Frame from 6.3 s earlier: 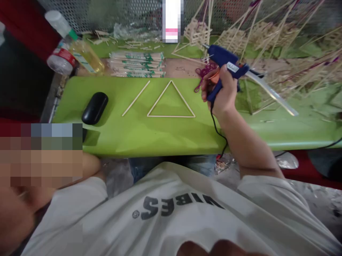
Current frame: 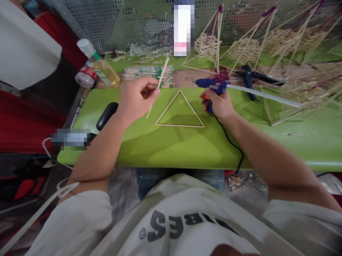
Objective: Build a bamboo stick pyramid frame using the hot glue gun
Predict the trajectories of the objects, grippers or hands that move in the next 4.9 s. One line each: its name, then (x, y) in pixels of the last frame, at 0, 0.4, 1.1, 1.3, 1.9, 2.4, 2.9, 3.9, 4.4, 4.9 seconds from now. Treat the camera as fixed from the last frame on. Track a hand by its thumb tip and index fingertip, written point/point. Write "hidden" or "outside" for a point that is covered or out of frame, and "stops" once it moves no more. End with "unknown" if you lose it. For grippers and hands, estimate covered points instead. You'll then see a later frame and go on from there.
blue hot glue gun: (213, 85) (217, 83) (215, 84) (217, 82) (225, 77) (222, 78) (221, 79) (221, 78) (219, 80) (206, 86)
single bamboo stick: (158, 87) (145, 95) (155, 103) (158, 105) stops
left hand: (157, 89)/(157, 86) (149, 90)/(149, 87) (161, 93)/(166, 86) (171, 88)/(179, 80) (176, 77)/(179, 76) (179, 80)/(179, 81) (184, 68)/(179, 72) (183, 69)/(178, 72) (169, 92)/(172, 90) (172, 100)/(173, 102)
right hand: (203, 84)/(204, 97) (207, 80)/(205, 94) (200, 87)/(206, 94) (201, 86)/(207, 93) (209, 78)/(213, 87) (206, 80)/(211, 88) (205, 79)/(212, 88) (206, 80)/(211, 89) (203, 80)/(207, 92) (196, 86)/(197, 96)

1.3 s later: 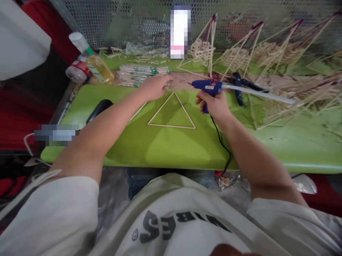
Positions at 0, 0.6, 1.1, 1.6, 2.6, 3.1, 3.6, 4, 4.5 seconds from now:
blue hot glue gun: (208, 87) (215, 83) (213, 84) (212, 84) (212, 84) (210, 86) (198, 90) stops
left hand: (166, 89)/(173, 82) (171, 79)/(174, 79) (173, 82)/(174, 83) (178, 71)/(174, 75) (178, 72)/(173, 75) (163, 93)/(166, 92) (166, 102)/(167, 103) stops
right hand: (193, 90)/(199, 97) (201, 83)/(205, 92) (199, 85)/(203, 92) (198, 83)/(204, 92) (198, 84)/(203, 93) (195, 84)/(199, 96) (189, 89)/(190, 99) stops

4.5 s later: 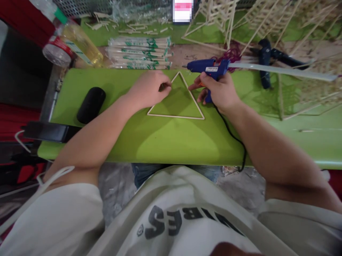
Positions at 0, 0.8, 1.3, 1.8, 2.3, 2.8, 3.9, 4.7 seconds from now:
blue hot glue gun: (209, 68) (210, 67) (222, 62) (219, 69) (213, 74) (208, 81) (222, 69) (220, 74)
bamboo stick triangle: (177, 102) (177, 102) (177, 102) (178, 103) (177, 105) (175, 110) (174, 110) (179, 113)
left hand: (169, 88)/(171, 90) (166, 87)/(171, 82) (159, 118)/(167, 89) (162, 117)/(169, 92) (160, 119)/(169, 94) (159, 124)/(170, 98) (153, 106)/(155, 95) (161, 111)/(163, 104)
right hand: (195, 68)/(197, 82) (195, 69)/(198, 82) (208, 63)/(205, 75) (204, 66)/(204, 81) (198, 73)/(200, 87) (192, 82)/(196, 94) (206, 72)/(204, 83) (204, 80)/(202, 88)

